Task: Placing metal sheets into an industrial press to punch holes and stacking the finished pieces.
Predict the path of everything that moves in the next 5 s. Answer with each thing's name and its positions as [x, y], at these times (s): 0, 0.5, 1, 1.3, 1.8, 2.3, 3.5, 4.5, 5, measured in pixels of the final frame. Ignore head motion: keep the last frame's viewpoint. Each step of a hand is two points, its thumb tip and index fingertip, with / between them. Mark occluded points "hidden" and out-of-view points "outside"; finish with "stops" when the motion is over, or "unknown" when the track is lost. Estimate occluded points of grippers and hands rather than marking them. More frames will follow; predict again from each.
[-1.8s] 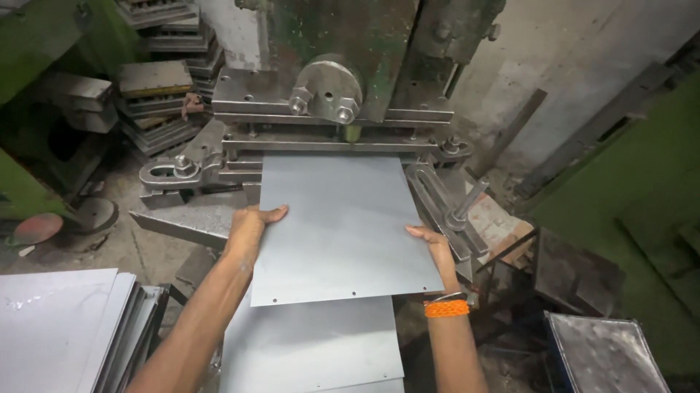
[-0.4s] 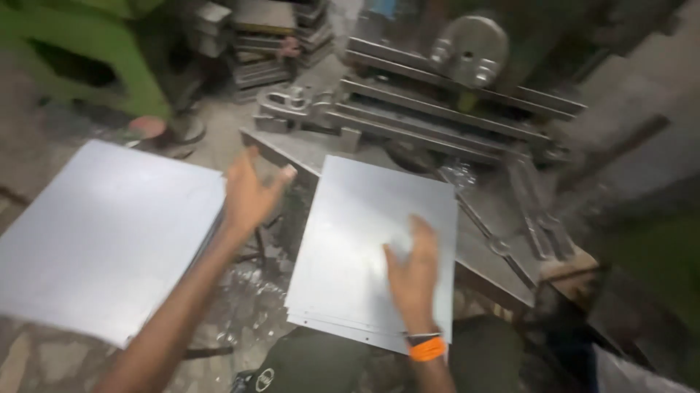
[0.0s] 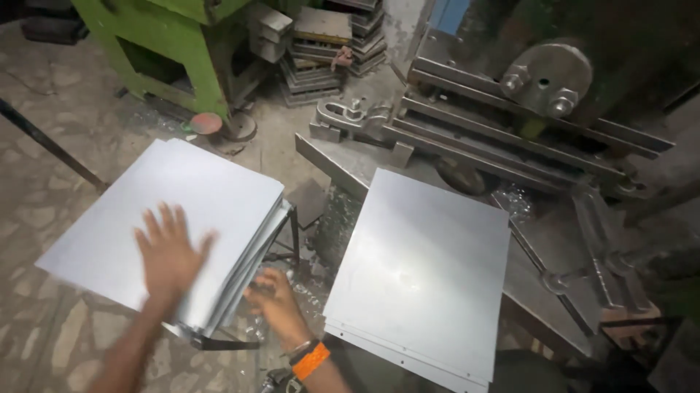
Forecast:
grey metal sheet: [164, 229] [245, 259] [472, 247] [488, 209] [490, 201] [497, 193] [432, 248] [490, 217] [493, 213]
left hand: [212, 235]/[175, 206] [180, 238]/[141, 228] [400, 218]/[400, 213] [435, 185]/[421, 173] [447, 173]/[434, 167] [451, 163]/[444, 166] [355, 211]/[393, 229] [410, 179]/[414, 179] [441, 180]/[428, 168]
right hand: [246, 291]/[264, 268] [304, 303]/[299, 266] [543, 284]/[543, 254] [550, 234]/[553, 223] [541, 241]/[544, 223] [555, 233]/[550, 219] [498, 247]/[508, 212] [562, 238]/[559, 237] [548, 248]/[545, 230]

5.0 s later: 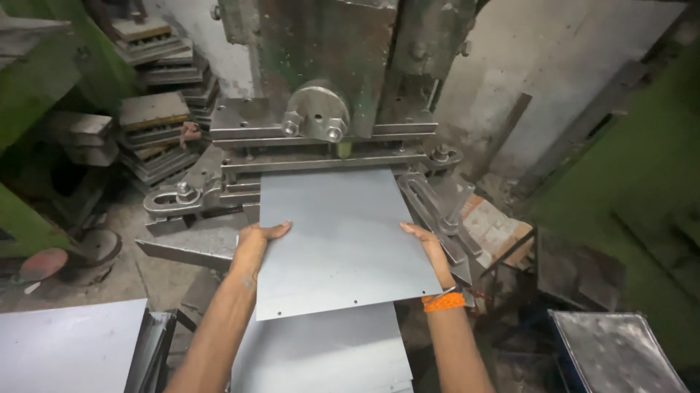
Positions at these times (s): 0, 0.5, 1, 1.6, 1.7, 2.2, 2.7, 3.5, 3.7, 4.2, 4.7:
grey metal sheet: [341, 239] [328, 239] [306, 247] [320, 375] stops
grey metal sheet: [66, 349] [66, 349] [66, 349] [66, 349] [66, 349] outside [248, 302] [339, 238] [337, 239] [328, 238] [308, 289]
left hand: [288, 231]/[279, 223] [291, 233]/[280, 221] [292, 229]/[286, 221] [115, 266]/[80, 248] [35, 281]/outside [78, 384]/[65, 365] [215, 312]/[215, 289] [287, 237]/[283, 234] [283, 237]/[281, 235] [279, 235]/[277, 230] [220, 279]/[280, 270]
right hand: [408, 241]/[400, 229] [411, 227]/[406, 221] [398, 228]/[398, 223] [287, 306]/[284, 279] [216, 346]/[217, 315] outside/[129, 383] [364, 289]/[372, 300] [415, 230]/[412, 226] [417, 231]/[412, 224] [413, 236]/[406, 226] [387, 264]/[391, 233]

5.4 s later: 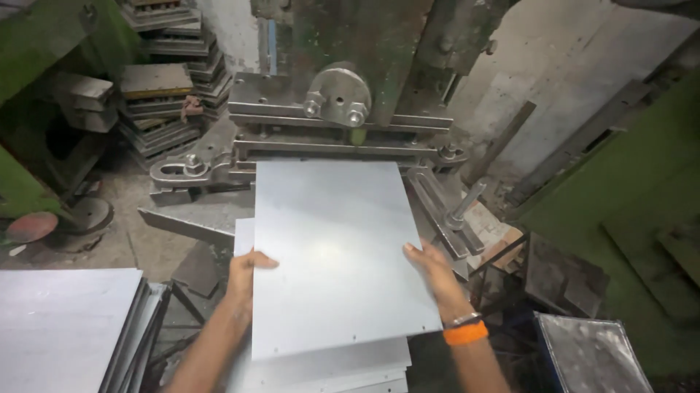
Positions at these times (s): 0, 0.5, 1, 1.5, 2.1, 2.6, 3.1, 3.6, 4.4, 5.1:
grey metal sheet: [337, 253] [347, 223] [349, 226] [348, 224] [344, 230] [337, 231] [253, 329] [306, 345] stops
grey metal sheet: [60, 331] [60, 331] [60, 331] [60, 331] [60, 331] [60, 331] [60, 331] outside [168, 330] [340, 231]
left hand: [265, 268]/[263, 244] [291, 214]/[280, 200] [298, 217]/[287, 201] [296, 217]/[285, 202] [293, 222]/[286, 204] [296, 215]/[290, 204] [221, 285]/[185, 275] [40, 364]/outside [127, 327]/[132, 312] [289, 226]/[278, 210]
right hand: [411, 247]/[412, 240] [399, 222]/[391, 213] [409, 237]/[401, 225] [409, 237]/[403, 224] [412, 222]/[408, 218] [404, 227]/[408, 220] [330, 297]/[348, 260] [130, 382]/[155, 362] [290, 318]/[289, 288] [398, 239]/[395, 229]

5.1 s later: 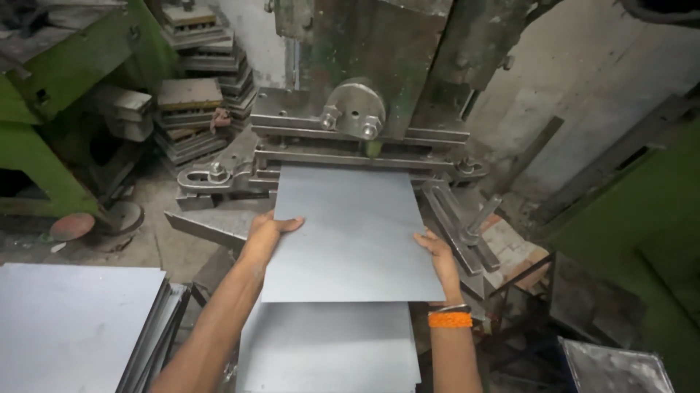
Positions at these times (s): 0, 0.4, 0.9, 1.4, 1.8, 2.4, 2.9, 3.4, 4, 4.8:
grey metal sheet: [350, 231] [355, 230] [351, 232] [347, 235] [342, 244] [332, 302] [349, 234] [353, 233] [349, 238] [301, 303]
left hand: [303, 225]/[293, 210] [307, 227]/[298, 210] [304, 227]/[298, 211] [304, 226]/[295, 211] [259, 232]/[293, 228] [295, 332]/[281, 308] [297, 222]/[293, 211] [301, 226]/[296, 210] [302, 226]/[295, 211] [270, 260]/[240, 226]
right hand: [408, 243]/[406, 234] [422, 250]/[419, 237] [428, 242]/[424, 233] [421, 244]/[416, 234] [396, 254]/[410, 238] [395, 283]/[418, 244] [422, 223]/[418, 220] [428, 229]/[424, 222] [428, 245]/[424, 226] [388, 292]/[423, 255]

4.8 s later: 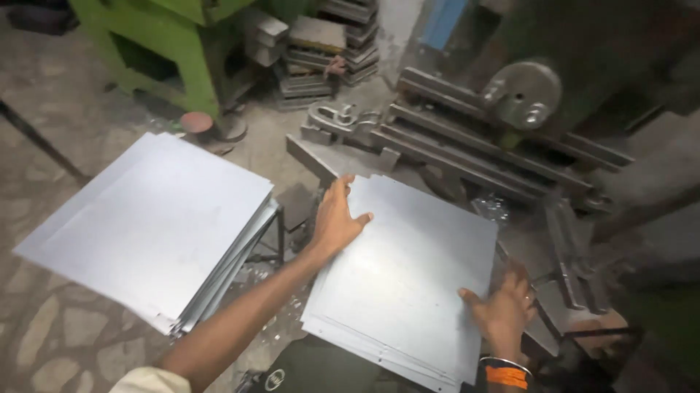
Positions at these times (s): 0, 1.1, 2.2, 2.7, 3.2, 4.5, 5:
grey metal sheet: [407, 273] [495, 345] stops
grey metal sheet: [153, 224] [340, 257] [472, 228] [468, 231] [471, 235] stops
left hand: [367, 219]/[351, 178] [280, 246]/[270, 233] [422, 206]/[415, 193] [423, 207]/[414, 190] [412, 202]/[409, 198] [419, 196]/[412, 180] [420, 192]/[411, 177]
right hand: [462, 293]/[511, 272] [418, 282]/[417, 273] [531, 265]/[527, 252] [529, 268]/[523, 253] [532, 263]/[530, 255] [539, 264]/[535, 252] [530, 266]/[530, 252]

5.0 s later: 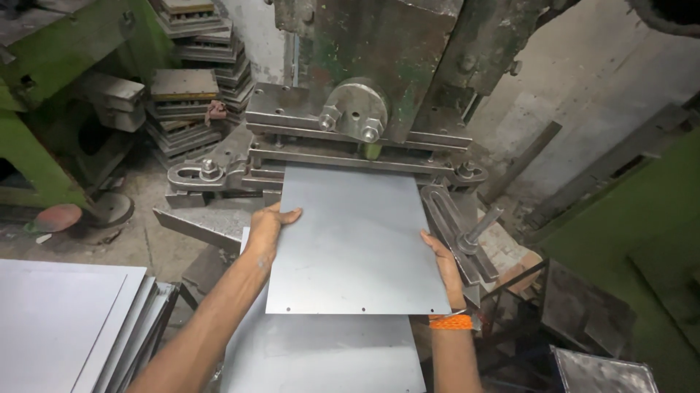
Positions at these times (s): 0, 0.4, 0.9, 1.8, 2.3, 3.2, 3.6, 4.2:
grey metal sheet: [355, 239] [352, 240] [349, 242] [317, 338] stops
grey metal sheet: [57, 325] [57, 325] [57, 325] [57, 325] [34, 392] [352, 235] stops
left hand: [301, 215]/[293, 202] [298, 217]/[292, 202] [300, 214]/[294, 201] outside [38, 368]/outside [300, 227]/[294, 214] stops
right hand: [423, 245]/[420, 232] [420, 248]/[415, 234] [421, 234]/[420, 229] [145, 379]/[163, 340] [146, 376]/[144, 358] [417, 233]/[415, 228] [420, 252]/[416, 238] [425, 246]/[417, 235]

